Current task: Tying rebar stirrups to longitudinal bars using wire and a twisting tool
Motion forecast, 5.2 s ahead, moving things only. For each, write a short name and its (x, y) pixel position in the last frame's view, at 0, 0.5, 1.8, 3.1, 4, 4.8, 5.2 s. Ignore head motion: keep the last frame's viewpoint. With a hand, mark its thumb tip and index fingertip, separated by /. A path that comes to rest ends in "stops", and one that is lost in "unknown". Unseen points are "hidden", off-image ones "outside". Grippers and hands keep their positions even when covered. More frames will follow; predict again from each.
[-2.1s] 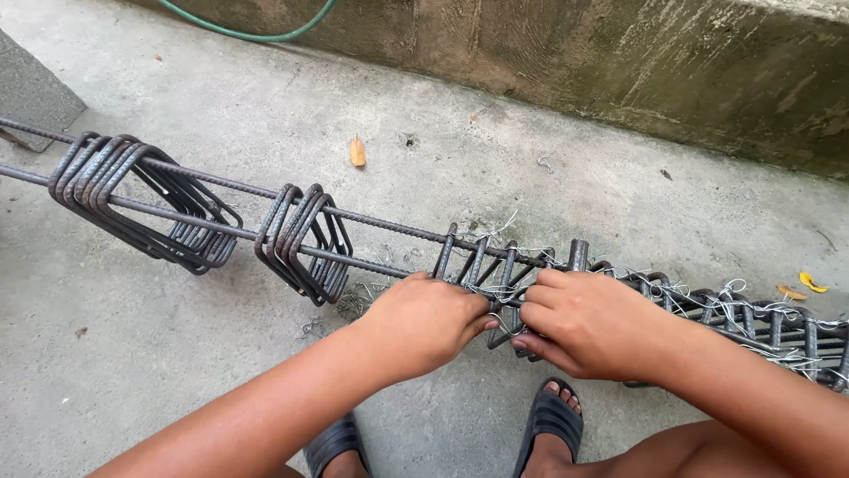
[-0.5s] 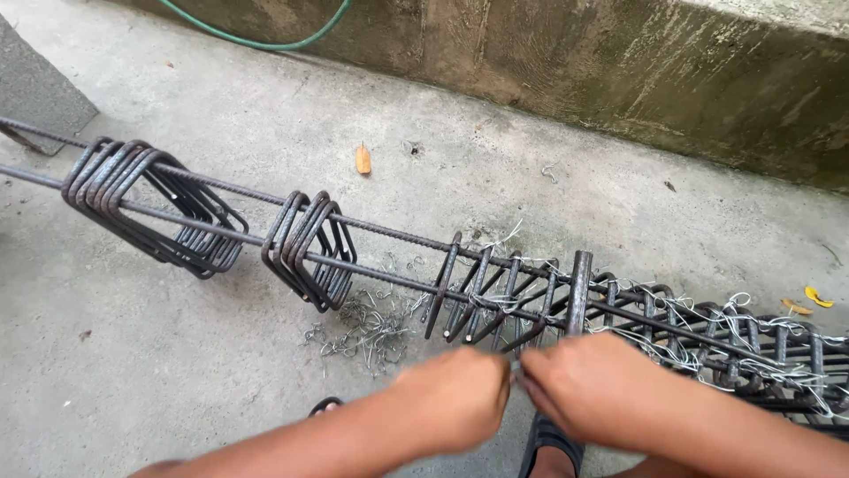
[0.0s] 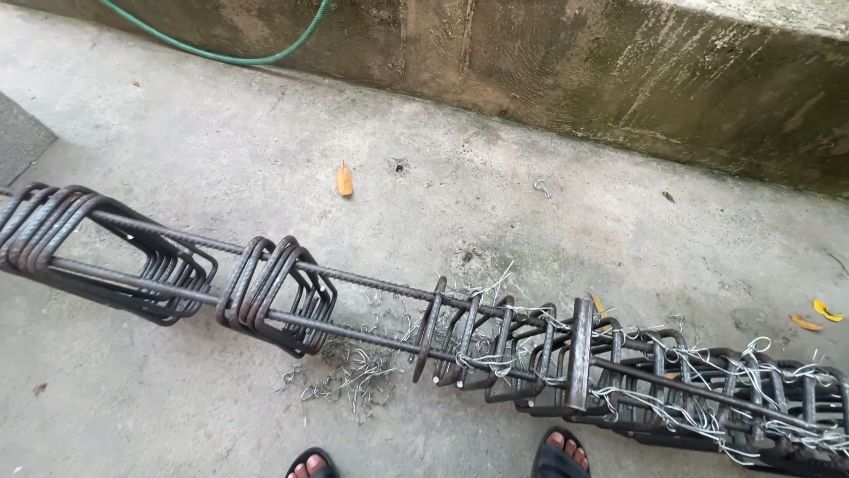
piece of thin tie wire: (525, 469) outside (527, 400) (500, 369) outside (507, 477) (498, 457)

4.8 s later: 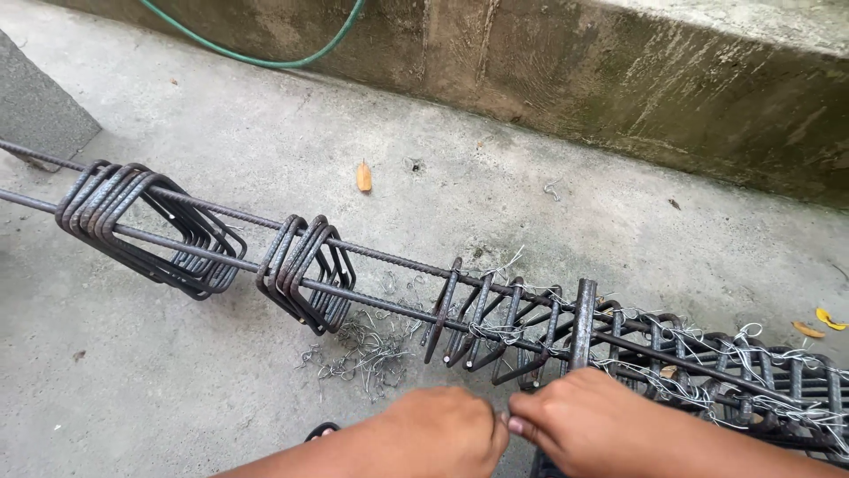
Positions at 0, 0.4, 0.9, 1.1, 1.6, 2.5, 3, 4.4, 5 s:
piece of thin tie wire: (504, 418) (496, 403) (497, 392) (479, 322) (498, 365) (451, 333) (490, 312) (567, 167) (550, 143)
left hand: (502, 429)/(468, 447) (486, 401)/(467, 429) (483, 395)/(481, 416) (470, 345)/(478, 357) (488, 354)/(498, 335) (415, 364)/(424, 359) (484, 310)/(481, 344) (535, 161)/(561, 164) (469, 109)/(506, 116)
right hand: (514, 422)/(541, 429) (507, 405)/(537, 407) (515, 383)/(522, 354) (577, 299)/(572, 288) (503, 391)/(521, 405) (605, 345)/(627, 358) (588, 320)/(568, 289) (578, 187)/(589, 164) (601, 205)/(578, 160)

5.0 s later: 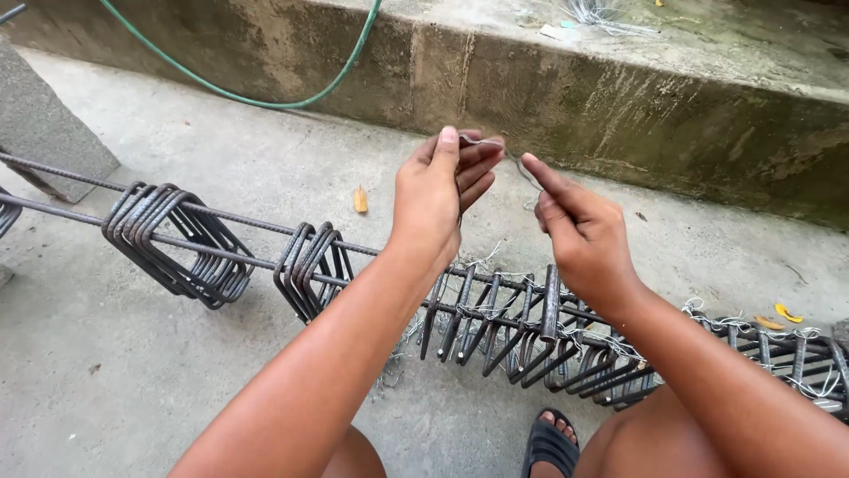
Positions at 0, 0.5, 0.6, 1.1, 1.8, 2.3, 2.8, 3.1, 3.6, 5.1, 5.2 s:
piece of thin tie wire: (504, 150) (468, 195) (469, 197) (514, 155) (527, 261) (558, 296) (507, 358) (498, 345) (499, 344) (534, 355) (535, 349)
left hand: (444, 128)/(473, 134) (427, 117)/(460, 119) (428, 117)/(461, 119) (531, 174)/(556, 184) (501, 256)/(495, 258) (547, 301)/(526, 324) (498, 362)/(476, 381) (482, 350)/(467, 376) (479, 352)/(462, 391) (507, 367)/(505, 389) (508, 358)/(506, 380)
right hand: (544, 193)/(522, 159) (491, 244)/(464, 213) (488, 239)/(460, 216) (534, 220)/(521, 197) (542, 264)/(554, 274) (578, 294)/(583, 307) (525, 371)/(536, 373) (518, 343)/(502, 324) (507, 319)/(515, 335) (518, 267)/(468, 281) (522, 267)/(468, 280)

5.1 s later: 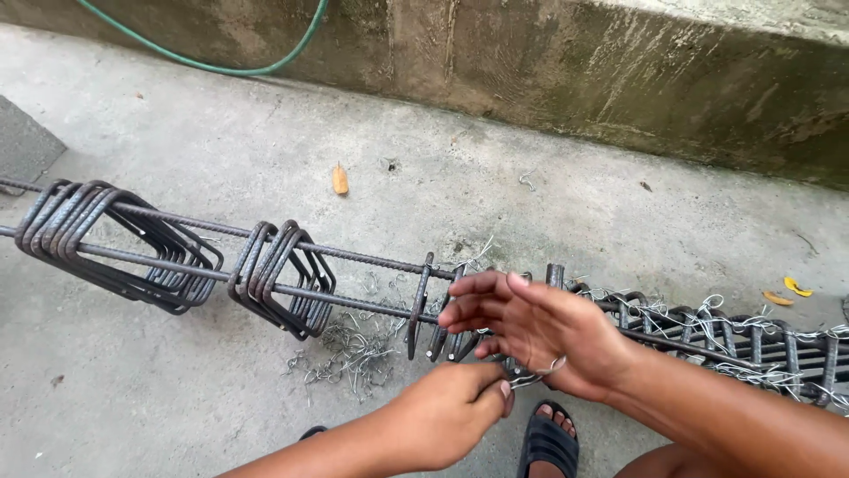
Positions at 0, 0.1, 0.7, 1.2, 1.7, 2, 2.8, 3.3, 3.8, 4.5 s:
T-handle metal twisting tool: (554, 276) (554, 276) (554, 276) (554, 276) (554, 276) (546, 317) (573, 288) (626, 264) (554, 288) (220, 396)
piece of thin tie wire: (531, 377) (532, 371) (513, 342) (496, 317) (476, 277) (404, 243) (397, 253) (402, 267) (405, 271) (409, 271)
left hand: (500, 393)/(497, 415) (500, 383)/(499, 405) (508, 338)/(511, 368) (479, 317)/(481, 329) (451, 274)/(454, 260) (401, 268)/(395, 273) (387, 264)/(377, 274) (401, 282)/(397, 291) (404, 280)/(402, 291) (410, 278)/(408, 286)
right hand: (512, 283)/(453, 296) (517, 290)/(452, 300) (477, 371)/(441, 364) (500, 325)/(499, 306) (535, 280)/(528, 272) (540, 308)/(544, 274) (559, 301)/(563, 270) (622, 281)/(602, 227) unknown

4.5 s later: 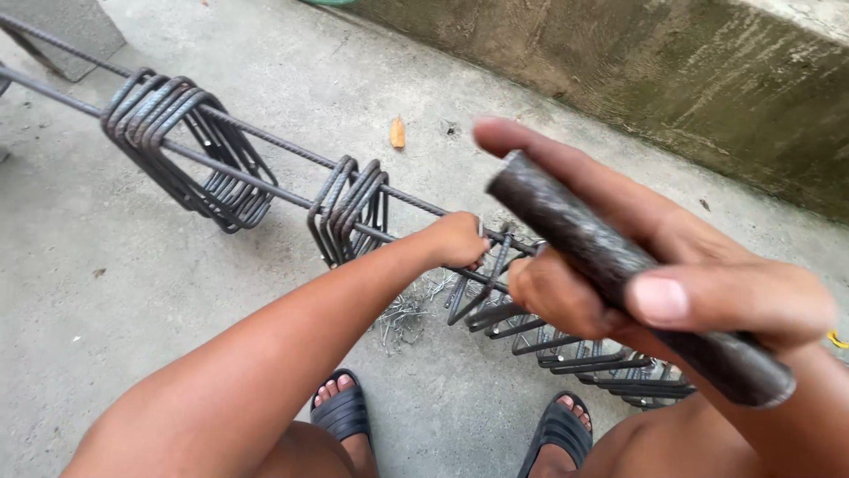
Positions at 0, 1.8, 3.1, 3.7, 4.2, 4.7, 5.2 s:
T-handle metal twisting tool: (617, 266) (706, 348) (672, 250) (647, 237) (679, 265) (723, 320) (728, 323)
piece of thin tie wire: (482, 236) (469, 238) (483, 240) (496, 250) (491, 262) stops
left hand: (483, 244)/(476, 251) (470, 249)/(452, 255) (492, 292)/(481, 242) (508, 316)/(483, 239) (510, 293)/(472, 271) (504, 286)/(474, 267) (481, 261)/(481, 257)
right hand: (634, 285)/(478, 130) (720, 270)/(715, 225) (707, 138)/(686, 105) (690, 124)/(673, 100) (709, 182)/(703, 146) (663, 347)/(660, 298) (753, 389)/(708, 289)

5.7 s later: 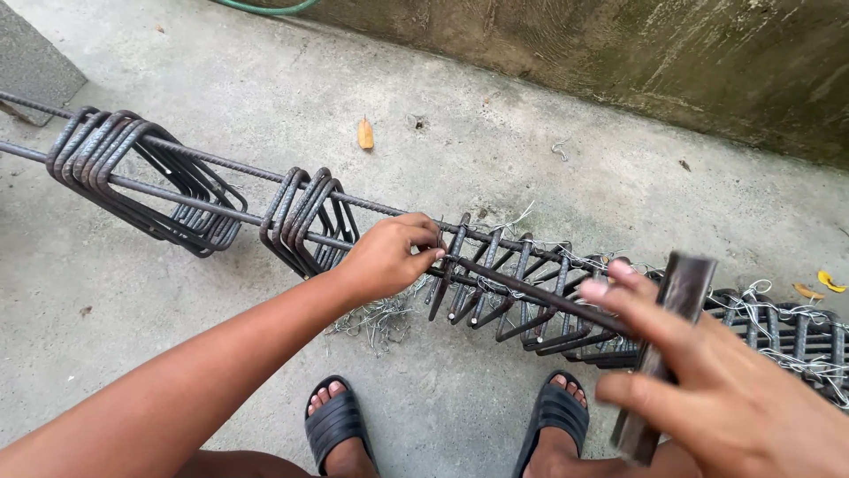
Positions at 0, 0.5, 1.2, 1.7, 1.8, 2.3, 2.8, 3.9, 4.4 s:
T-handle metal twisting tool: (597, 316) (607, 277) (622, 256) (581, 387) (577, 386) (631, 303) (553, 165) (420, 145) (253, 221)
piece of thin tie wire: (443, 252) (445, 256) (442, 263) (444, 271) (445, 270) (444, 270) (444, 274) (445, 278) hidden
left hand: (439, 252)/(438, 252) (443, 252)/(432, 258) (440, 262)/(425, 266) (424, 295)/(420, 290) (430, 300)/(419, 293) (436, 297)/(424, 295) (439, 298)/(429, 299) (441, 306)/(437, 304) (444, 300)/(435, 315)
right hand: (629, 418)/(607, 404) (668, 345)/(640, 256) (673, 277)/(677, 238) (668, 445)/(647, 419) (666, 450)/(653, 429) (718, 350)/(700, 332) (618, 134)/(614, 127) (377, 82)/(386, 79) (249, 229)/(245, 208)

